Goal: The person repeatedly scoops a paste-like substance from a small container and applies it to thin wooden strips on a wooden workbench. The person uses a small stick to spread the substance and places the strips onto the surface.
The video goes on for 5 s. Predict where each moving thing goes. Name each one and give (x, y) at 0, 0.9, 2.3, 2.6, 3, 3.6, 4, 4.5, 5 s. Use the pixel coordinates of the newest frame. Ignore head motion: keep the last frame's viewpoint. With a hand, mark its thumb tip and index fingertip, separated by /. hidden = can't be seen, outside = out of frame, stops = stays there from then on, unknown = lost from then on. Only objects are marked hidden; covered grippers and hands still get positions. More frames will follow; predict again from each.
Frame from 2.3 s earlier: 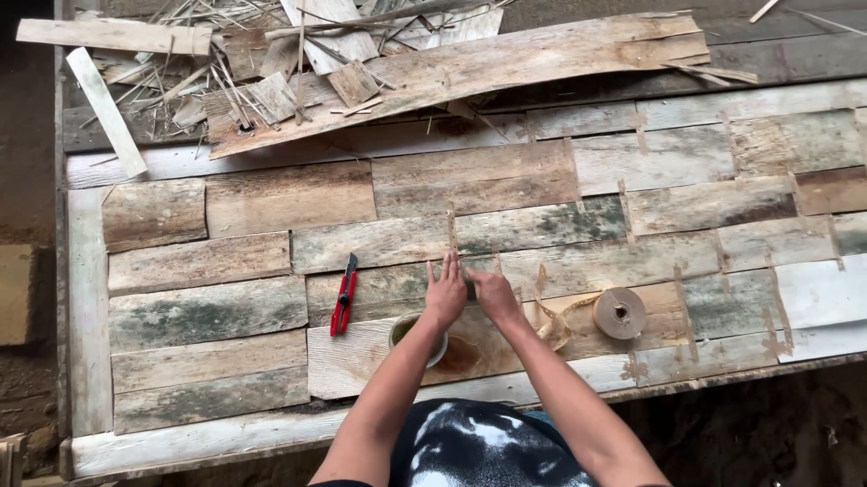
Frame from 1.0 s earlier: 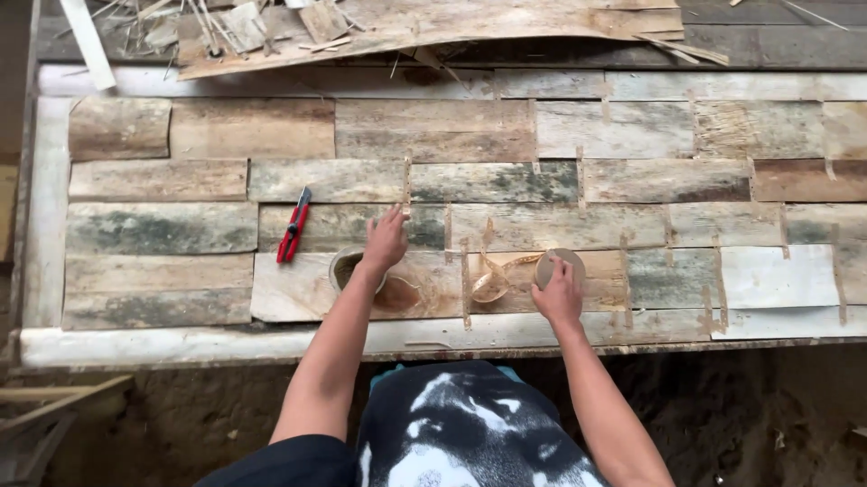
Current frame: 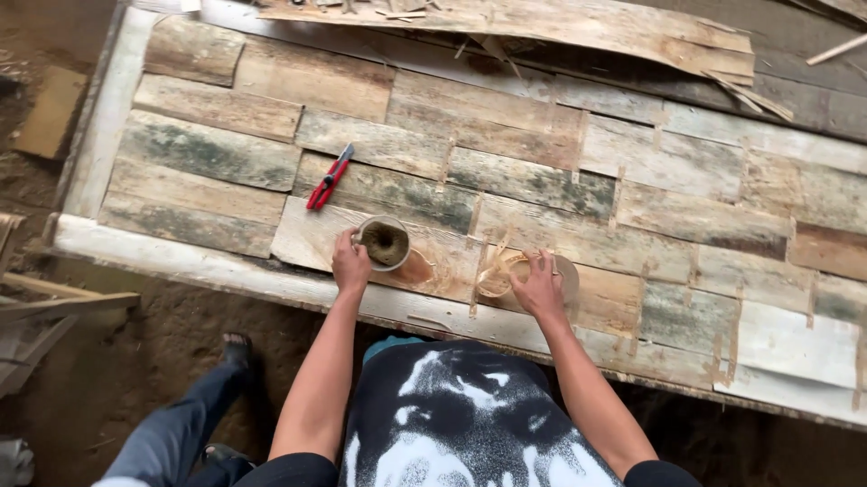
red utility knife: (331, 179) (331, 175) (358, 156) stops
roll of brown paper tape: (551, 281) (517, 279) stops
left hand: (356, 247)/(359, 232) (331, 209)/(321, 192) (433, 218)/(443, 189) (428, 214)/(437, 190) (426, 198)/(432, 171) (406, 166)/(404, 140) (398, 154)/(393, 130) (372, 116)/(360, 94) (379, 111)/(368, 93)
right hand: (512, 276)/(524, 255) (488, 282)/(492, 274) (433, 218)/(428, 214) (425, 231)/(423, 224) (446, 250)/(439, 250) (461, 252)/(471, 235) (466, 247)/(474, 242) (459, 257)/(467, 252) (528, 220)/(532, 226)

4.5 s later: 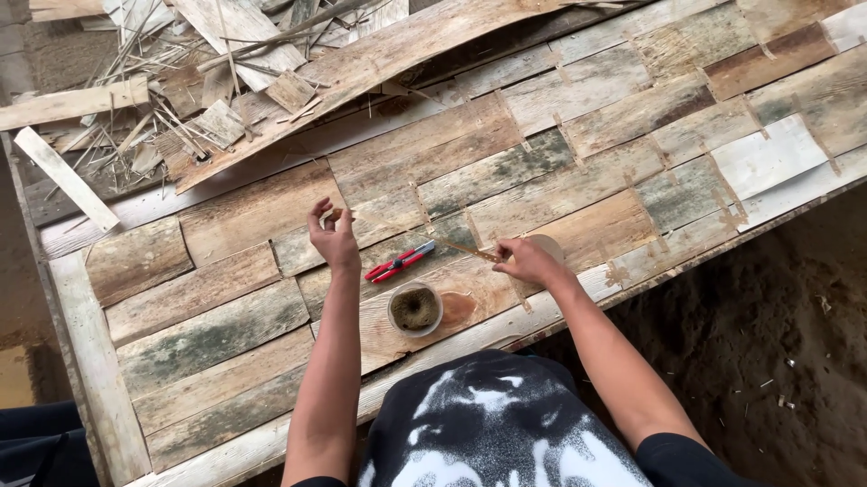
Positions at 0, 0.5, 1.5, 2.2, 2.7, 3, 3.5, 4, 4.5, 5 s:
left hand: (348, 210)/(326, 199) (353, 203)/(335, 194) (432, 219)/(417, 200) (458, 241)/(462, 225) (491, 271)/(502, 258) (476, 263)/(495, 242) (448, 245)/(465, 220) (440, 232)/(453, 210) (468, 257)/(478, 244) (447, 232)/(448, 216)
right hand: (495, 272)/(499, 263) (526, 204)/(534, 207) (488, 246)/(483, 247) (511, 278)/(502, 282) (499, 273)/(496, 273) (504, 271)/(499, 268) (514, 270)/(509, 268) (513, 265)/(508, 259) (501, 264)/(497, 257) (508, 264)/(505, 256)

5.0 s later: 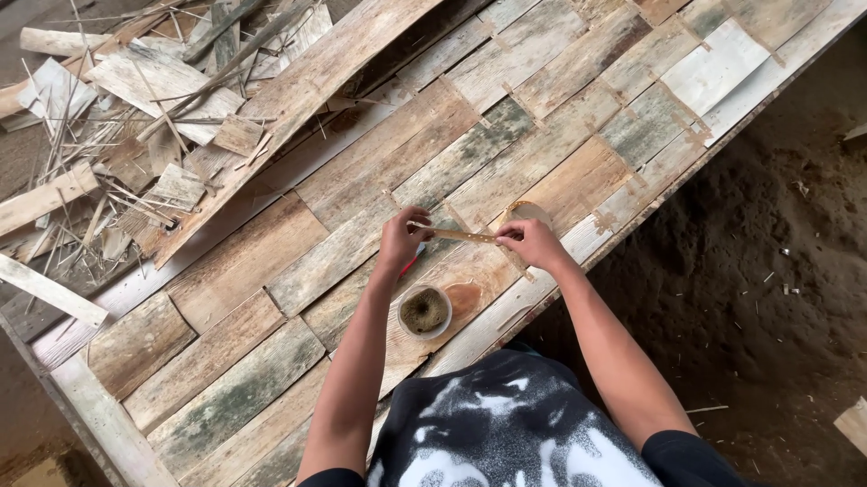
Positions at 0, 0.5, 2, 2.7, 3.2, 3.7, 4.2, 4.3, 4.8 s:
strip of brown paper tape: hidden hidden hidden (388, 241) (378, 255) (397, 309) (420, 307) (422, 308) (405, 333)
left hand: (433, 230)/(429, 214) (402, 222)/(390, 205) (411, 252)/(406, 222) (404, 255)/(379, 211) (363, 287)/(361, 273) (364, 320)/(364, 319) (407, 323)/(403, 306) (433, 328)/(427, 300) (452, 331)/(427, 302)
right hand: (499, 243)/(495, 237) (493, 246)/(488, 245) (425, 250)/(429, 252) (395, 246)/(389, 238) (399, 226)/(399, 217) (428, 302)/(427, 294) (434, 306)/(432, 291) stops

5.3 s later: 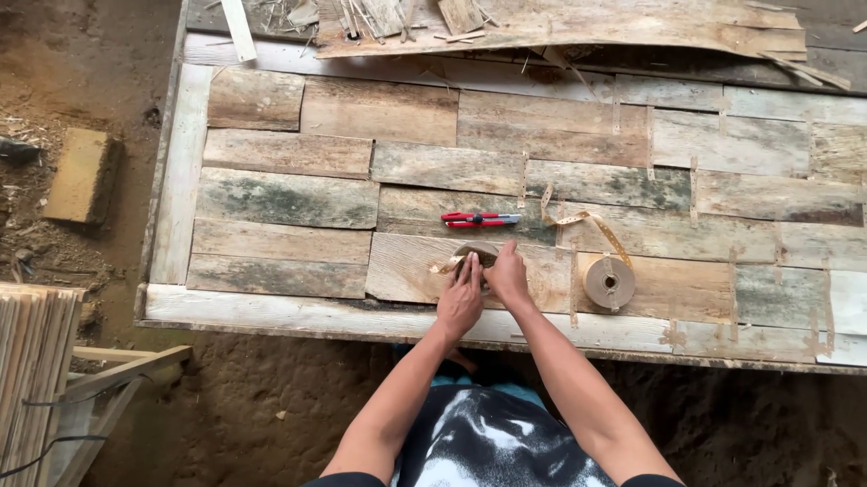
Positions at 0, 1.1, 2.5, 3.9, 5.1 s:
strip of brown paper tape: (451, 264) (509, 265) (482, 140) (501, 136) (493, 110)
left hand: (475, 297)/(476, 260) (477, 300)/(481, 254) (458, 75)/(440, 84) (497, 151)/(492, 124) (481, 154)/(472, 138)
right hand: (484, 266)/(504, 253) (542, 261)/(569, 249) (504, 145)/(507, 145) (512, 127)/(513, 126) (502, 95)/(503, 95)

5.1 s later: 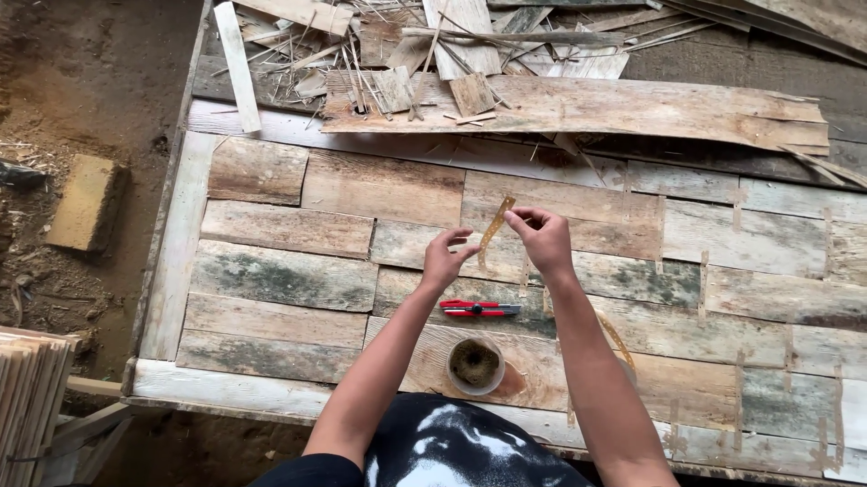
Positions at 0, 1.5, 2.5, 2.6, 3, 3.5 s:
strip of brown paper tape: (494, 227) (469, 212) (465, 201) stops
left hand: (482, 249)/(474, 231) (469, 245)/(449, 229) (465, 221)/(445, 216) stops
right hand: (505, 214)/(506, 212) (476, 180)/(477, 179) (468, 161)/(470, 166) (470, 160)/(470, 166) (471, 160)/(470, 168) (468, 158)/(480, 169)

